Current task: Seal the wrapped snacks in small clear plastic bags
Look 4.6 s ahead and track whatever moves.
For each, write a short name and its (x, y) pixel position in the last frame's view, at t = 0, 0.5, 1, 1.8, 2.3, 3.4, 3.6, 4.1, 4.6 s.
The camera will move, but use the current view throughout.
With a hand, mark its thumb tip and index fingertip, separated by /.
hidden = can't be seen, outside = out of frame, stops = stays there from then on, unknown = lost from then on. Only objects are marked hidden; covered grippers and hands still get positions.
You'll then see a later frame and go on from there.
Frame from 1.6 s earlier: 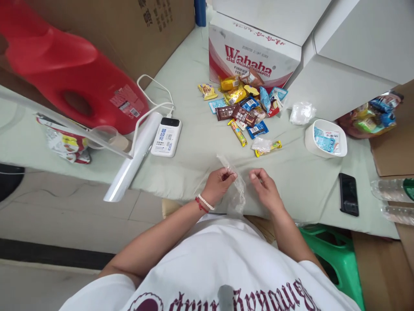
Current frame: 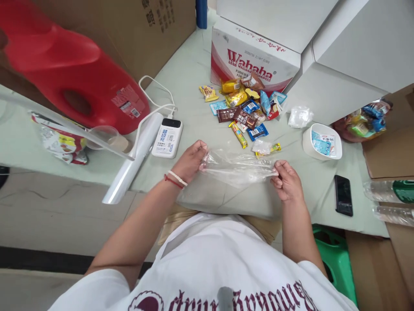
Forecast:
clear plastic bag: (239, 168) (247, 168) (249, 173) (241, 179) (241, 179) (241, 179) (241, 179) (237, 168) (236, 165)
brown snack packets: (236, 116) (236, 116) (236, 116) (236, 116) (223, 114) (237, 173) (238, 174) (242, 172) (242, 172)
left hand: (210, 147)/(204, 152) (223, 173)/(225, 177) (231, 176)/(227, 159) (207, 191)/(219, 160) (209, 190)/(220, 161) (221, 204)/(230, 181) (216, 204)/(223, 191) (211, 181)/(213, 181) (214, 157)/(208, 145)
right hand: (274, 162)/(277, 166) (269, 161)/(269, 163) (281, 164)/(279, 166) (260, 140)/(259, 132) (232, 120)/(231, 109) (243, 180)/(237, 167) (242, 181)/(237, 165) (267, 195)/(262, 192) (246, 148)/(247, 134)

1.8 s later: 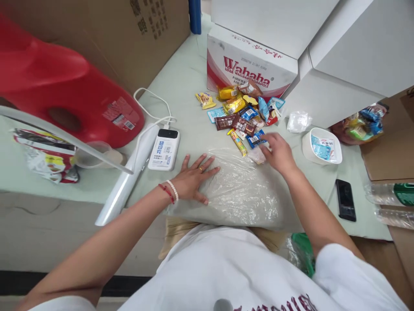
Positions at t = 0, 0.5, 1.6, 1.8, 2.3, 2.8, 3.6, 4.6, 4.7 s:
clear plastic bag: (243, 186) (243, 186) (243, 186) (243, 186) (237, 174) (236, 171) (236, 172) (238, 171) (234, 172)
brown snack packets: (234, 124) (221, 121) (238, 182) (240, 184) (244, 183) (244, 183) (238, 176) (242, 173) (238, 175)
left hand: (208, 202)/(219, 169) (209, 201)/(219, 169) (223, 215)/(231, 190) (217, 216)/(224, 201) (212, 193)/(213, 192) (214, 165)/(206, 154) (210, 163)/(210, 161) (238, 175)/(234, 169) (237, 174)/(235, 174)
right hand: (260, 147)/(258, 138) (231, 126)/(229, 115) (244, 189)/(238, 175) (244, 189)/(238, 173) (270, 204)/(264, 201) (246, 155)/(246, 141) (237, 192)/(227, 189) (251, 175)/(245, 173) (244, 175)/(236, 171)

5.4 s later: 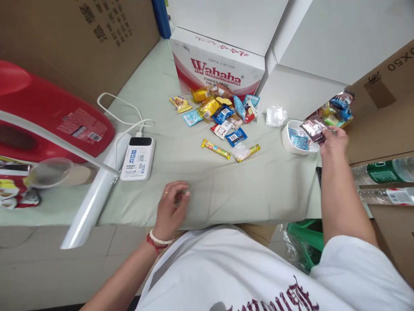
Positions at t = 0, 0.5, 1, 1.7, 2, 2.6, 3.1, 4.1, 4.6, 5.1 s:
clear plastic bag: (314, 130) (296, 132) stops
brown snack packets: (314, 130) (296, 132) stops
clear plastic bag: (241, 152) (241, 152) (242, 148) (233, 186) (231, 187) (228, 178) (224, 169) (220, 177) (225, 178) (214, 168)
left hand: (189, 192)/(189, 189) (186, 197)/(189, 199) (190, 198)/(192, 200) (232, 191)/(224, 195) (221, 189)/(217, 192) (200, 166)/(195, 170) (230, 173)/(223, 176) (211, 173)/(205, 168) (220, 174)/(218, 175) (187, 174)/(182, 178)
right hand: (321, 126)/(324, 126) (307, 120)/(306, 122) (245, 154)/(245, 153) (242, 186)/(245, 189) (243, 186)/(247, 187) (249, 184)/(252, 186) (238, 183)/(240, 180) (234, 174)/(236, 176) (231, 166)/(229, 168) (248, 156)/(248, 159)

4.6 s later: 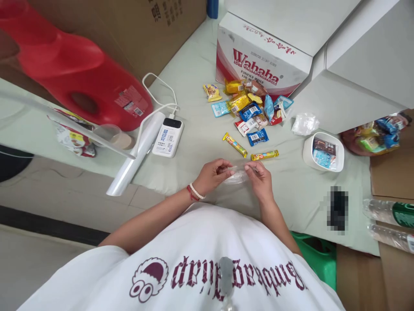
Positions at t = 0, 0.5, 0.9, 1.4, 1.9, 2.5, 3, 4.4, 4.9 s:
clear plastic bag: (237, 175) (229, 162) (247, 170) (250, 169) (248, 167) (245, 161) (247, 154) (227, 162) (233, 172)
left hand: (234, 171)/(231, 170) (205, 162)/(199, 165) (243, 175)/(249, 172) (254, 168)/(249, 166) (240, 159)/(238, 161) (220, 143)/(214, 147) (222, 150)/(213, 154) (219, 148)/(214, 154) (208, 162)/(203, 161)
right hand: (245, 166)/(243, 167) (264, 160)/(263, 162) (262, 162)/(261, 161) (261, 166)/(255, 161) unknown

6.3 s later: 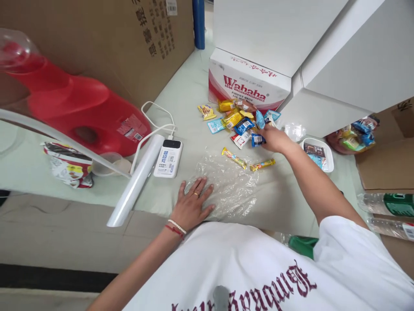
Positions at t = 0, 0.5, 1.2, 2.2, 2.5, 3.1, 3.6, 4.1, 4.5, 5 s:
clear plastic bag: (226, 183) (226, 183) (226, 183) (226, 183) (226, 183) (224, 184) (223, 179) (218, 181) (218, 188) (239, 184)
dark blue snack packets: (257, 139) (243, 129) (257, 189) (226, 183) (223, 188) (225, 186) (225, 186) (225, 186) (225, 185) (236, 182)
left hand: (212, 204)/(214, 186) (213, 204)/(213, 186) (207, 205)/(211, 193) (195, 208)/(199, 191) (198, 225)/(197, 198) (197, 181)/(196, 184) (200, 175)/(191, 159) (203, 175)/(195, 162) (200, 181)/(194, 183) (227, 183)/(234, 184)
right hand: (260, 144)/(255, 135) (252, 133)/(248, 123) (260, 199)/(258, 190) (229, 193)/(227, 179) (226, 211)/(225, 187) (250, 191)/(248, 190) (226, 165)/(219, 155) (225, 175)/(223, 175) (228, 197)/(217, 193) (244, 187)/(244, 180)

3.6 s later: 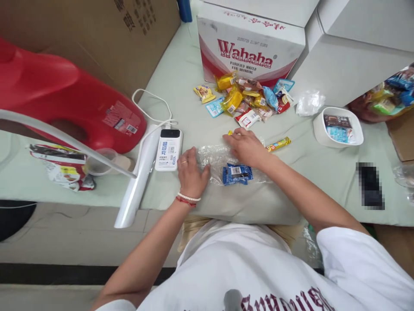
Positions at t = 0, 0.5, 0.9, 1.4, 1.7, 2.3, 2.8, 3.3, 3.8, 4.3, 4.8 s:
clear plastic bag: (233, 166) (227, 169) (229, 176) (253, 169) (243, 167) (334, 146) (342, 131) (348, 131) stops
dark blue snack packets: (237, 174) (237, 174) (236, 173) (249, 168) (242, 167) (333, 147) (342, 131) (348, 131) stops
clear plastic bag: hidden hidden hidden hidden hidden hidden hidden (305, 104) (275, 168) (261, 183) (256, 184)
left hand: (207, 164)/(195, 147) (211, 164)/(200, 151) (208, 170)/(201, 172) (239, 170)/(246, 171) (239, 170)/(235, 159) (237, 200)/(243, 181) (214, 196)/(221, 188) (214, 197)/(219, 193) (250, 179)/(249, 180) (262, 185)/(254, 187) (249, 179)/(244, 181)
right hand: (235, 150)/(226, 139) (235, 160)/(232, 162) (241, 185)/(228, 182) (258, 173)/(257, 165) (252, 172)/(247, 171) (334, 152)/(339, 148) (360, 134)/(359, 129) (315, 100)/(317, 98) (279, 171)/(280, 173) (270, 183)/(272, 179) (271, 183)/(270, 177)

